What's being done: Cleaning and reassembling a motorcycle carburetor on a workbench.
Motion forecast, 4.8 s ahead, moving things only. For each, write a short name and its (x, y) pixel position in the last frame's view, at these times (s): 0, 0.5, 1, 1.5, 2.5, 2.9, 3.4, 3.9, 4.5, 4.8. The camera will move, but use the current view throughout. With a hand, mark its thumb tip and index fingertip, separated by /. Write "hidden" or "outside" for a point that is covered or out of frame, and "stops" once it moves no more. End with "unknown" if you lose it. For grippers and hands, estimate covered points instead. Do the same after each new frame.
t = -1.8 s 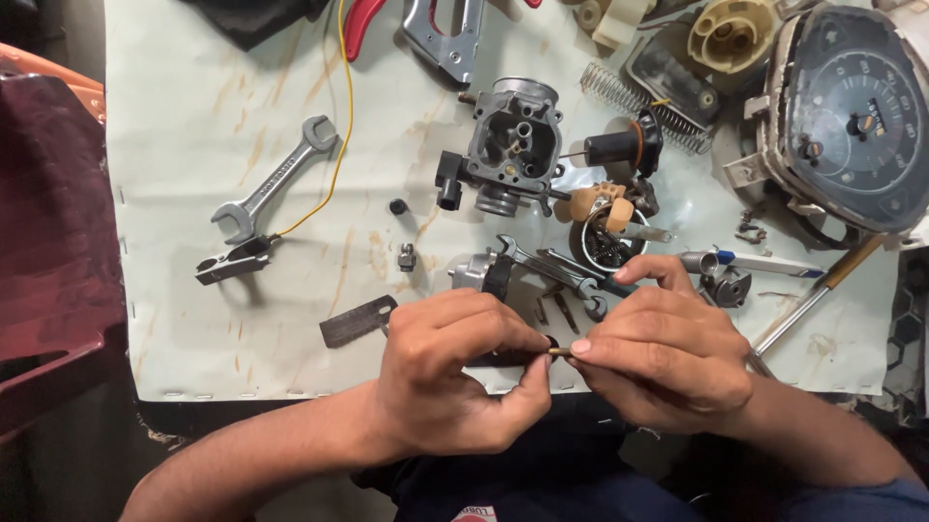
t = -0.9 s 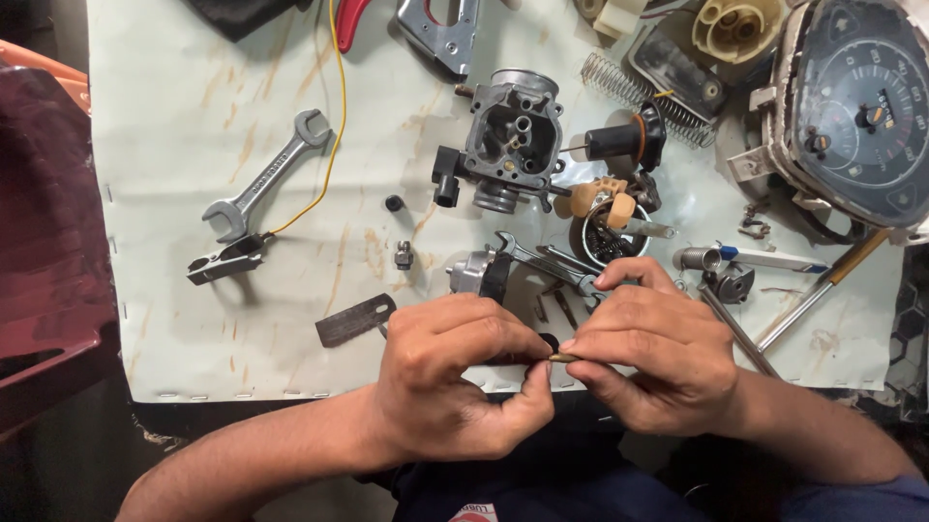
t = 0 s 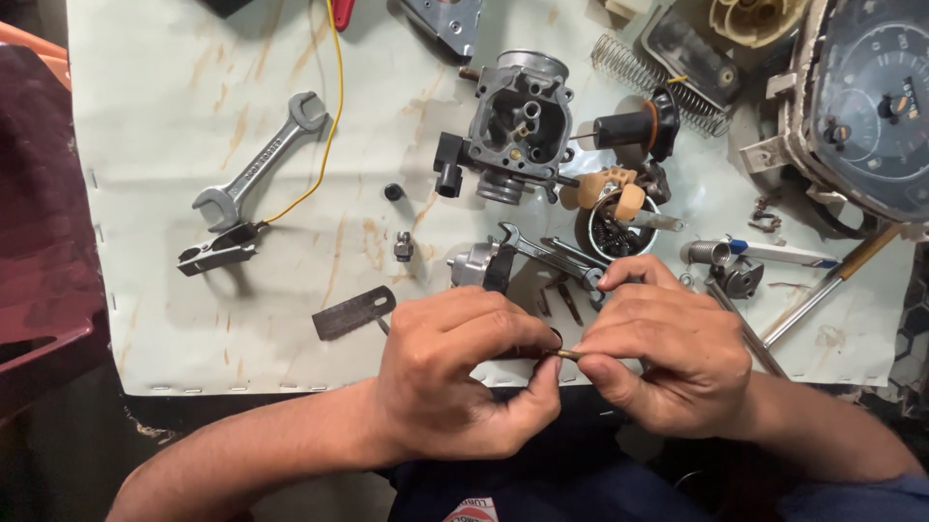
small brass carburetor jet: (569, 354) (566, 356) (562, 358) (569, 352) (569, 359) (559, 366) (581, 358) (589, 361) (568, 370) (569, 350)
left hand: (551, 360)/(545, 344) (547, 361)/(540, 349) (547, 362)/(540, 352) (544, 362)/(541, 341) (551, 362)/(544, 349) (547, 364)/(537, 351) (535, 346)/(549, 335) (560, 373)/(556, 343) (545, 357)/(541, 358) (536, 347)/(537, 328)
right hand: (582, 365)/(586, 355) (573, 368)/(580, 355) (567, 369)/(576, 347) (576, 369)/(588, 347) (572, 371)/(583, 352) (574, 374)/(578, 354) (603, 367)/(600, 354) (621, 363)/(605, 360) (577, 380)/(588, 355) (576, 356)/(596, 338)

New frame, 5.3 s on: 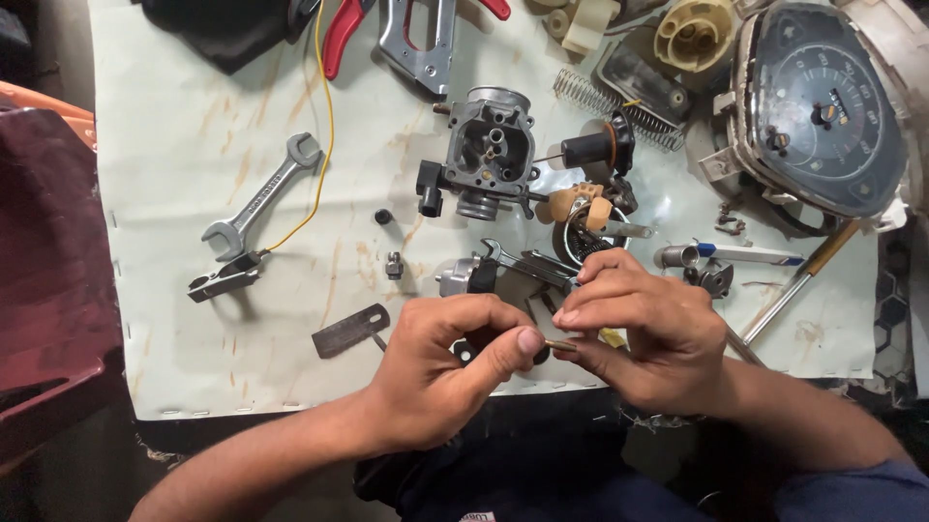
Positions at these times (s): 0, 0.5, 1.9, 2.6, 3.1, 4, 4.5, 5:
small brass carburetor jet: (560, 345) (548, 328) hidden hidden hidden hidden hidden hidden
flat silver metal strip: (626, 229) (626, 229) hidden hidden (637, 224) (631, 218) (634, 209) (651, 235)
left hand: (535, 343)/(532, 346) (506, 339)/(506, 306) (619, 482)/(614, 478) (570, 488)/(574, 472) (559, 497)/(561, 479) (558, 493)/(557, 479) (559, 493)/(559, 477) (568, 492)/(566, 476)
right hand: (563, 343)/(574, 317) (554, 335)/(557, 315) (700, 346)/(728, 342) (688, 210)/(708, 195) (665, 231)/(676, 217) (667, 229)/(671, 222) (676, 218)/(671, 220) (695, 245)/(708, 238)

